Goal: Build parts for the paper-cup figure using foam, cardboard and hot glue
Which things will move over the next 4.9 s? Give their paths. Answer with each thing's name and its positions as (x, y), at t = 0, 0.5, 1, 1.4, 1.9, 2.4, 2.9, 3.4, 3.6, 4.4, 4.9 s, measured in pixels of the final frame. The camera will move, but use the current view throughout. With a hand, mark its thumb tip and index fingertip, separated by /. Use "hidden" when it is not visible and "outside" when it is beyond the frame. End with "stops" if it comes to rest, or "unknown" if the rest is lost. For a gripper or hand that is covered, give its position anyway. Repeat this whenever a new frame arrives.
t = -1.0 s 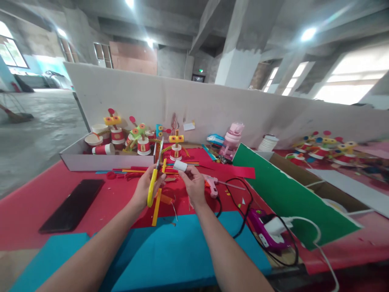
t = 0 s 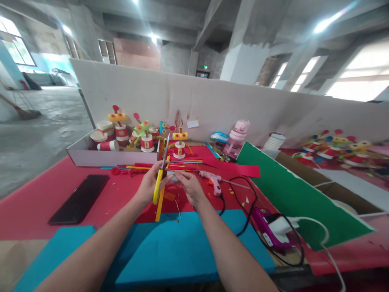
red and yellow handled scissors: (161, 172) (168, 180) stops
small white cardboard tube: (171, 176) (198, 163) stops
left hand: (173, 175)/(170, 163) (167, 182)/(171, 171) (167, 184)/(171, 173) (169, 184)/(171, 175) (168, 183)/(171, 176) (168, 184)/(171, 178) (169, 185)/(172, 179) (170, 184)/(172, 177) (171, 184)/(172, 176) (169, 185)/(170, 181) (168, 183)/(170, 177)
right hand: (176, 173)/(174, 172) (202, 161)/(200, 162) (200, 161)/(199, 163) (200, 161)/(199, 164) (200, 161)/(199, 164) (200, 162)/(198, 162) (200, 162)/(199, 162) (201, 162)/(200, 163) (200, 162)/(199, 162) (198, 163)/(196, 162) (200, 162)/(199, 161)

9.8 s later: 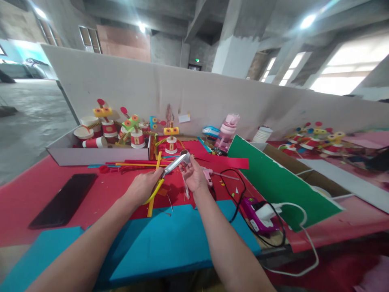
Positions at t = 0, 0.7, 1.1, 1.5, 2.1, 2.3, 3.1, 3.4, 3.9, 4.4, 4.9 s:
red and yellow handled scissors: (162, 178) (161, 177) (162, 177) (161, 176) (161, 176) (161, 175) (154, 171) (137, 171) (93, 202) stops
small white cardboard tube: (186, 157) (185, 158) (184, 157) (186, 158) (185, 156) (185, 155) (185, 162) (185, 160) (175, 162) (171, 167) (165, 168)
left hand: (158, 181)/(161, 175) (158, 181)/(160, 175) (159, 182)/(160, 176) (160, 179)/(161, 173) (160, 181)/(161, 172) (161, 181)/(162, 173) (152, 175)/(154, 167) (134, 176)/(135, 169) (96, 203)/(92, 204) (163, 167)/(164, 154) (167, 170)/(167, 163)
right hand: (191, 155)/(190, 156) (187, 157)/(187, 157) (188, 157)/(187, 157) (188, 157)/(187, 156) (185, 158)/(184, 155) (185, 158)/(184, 155) (191, 156)/(189, 157) (192, 156)/(189, 159) (170, 167)/(179, 154) (166, 170)/(167, 160) (165, 174)/(165, 164)

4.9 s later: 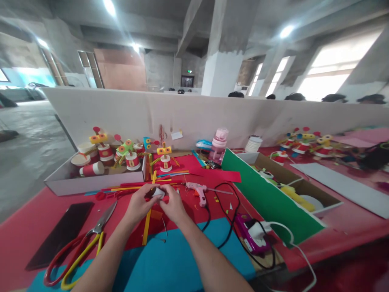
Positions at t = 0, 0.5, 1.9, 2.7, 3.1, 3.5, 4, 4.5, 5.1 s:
small white cardboard tube: (159, 193) (157, 190) (160, 194) (154, 192) (157, 192) (158, 194) (159, 195) (148, 185) (159, 189)
wide red strip: (218, 175) (218, 175) (218, 175) (218, 175) (218, 175) (218, 175) (226, 183) (187, 184) (158, 217)
left hand: (160, 195)/(160, 187) (157, 192)/(156, 185) (159, 195)/(158, 190) (152, 188)/(152, 187) (154, 189)/(154, 189) (154, 190)/(155, 190) (156, 192)/(157, 190) (144, 184)/(144, 182) (155, 191)/(155, 185)
right hand: (159, 199)/(158, 189) (159, 196)/(161, 184) (160, 196)/(160, 191) (196, 166)/(196, 164) (200, 174)/(202, 163) (200, 174)/(201, 165) (199, 172)/(200, 169) (188, 152)/(186, 155) (164, 191)/(162, 189)

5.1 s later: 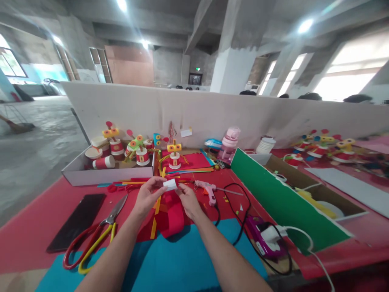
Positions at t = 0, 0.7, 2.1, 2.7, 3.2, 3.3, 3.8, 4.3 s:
wide red strip: (173, 213) (178, 210) (177, 225) (178, 228) (182, 226) (183, 226) (183, 225) (191, 223)
left hand: (166, 186)/(165, 181) (169, 190)/(170, 184) (166, 185)/(163, 185) (165, 185)/(162, 186) (171, 189)/(170, 189) (171, 189)/(170, 189) (169, 189)/(168, 176) (171, 192)/(173, 184)
right hand: (174, 187)/(172, 185) (177, 188)/(174, 184) (174, 188)/(175, 181) (172, 190)/(173, 182) (173, 189)/(174, 181) (173, 189)/(174, 181) (174, 188)/(174, 181) (175, 189)/(178, 180)

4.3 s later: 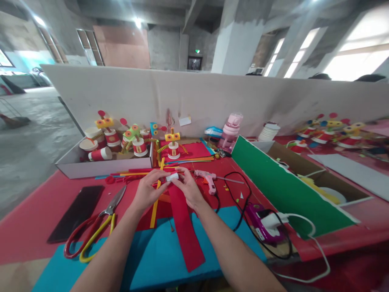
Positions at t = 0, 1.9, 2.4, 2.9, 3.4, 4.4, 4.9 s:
wide red strip: (183, 221) hidden (180, 164) (173, 164) (172, 165) stops
pink hot glue gun: (208, 178) (208, 178) (208, 178) (208, 178) (208, 178) (206, 171) (194, 181)

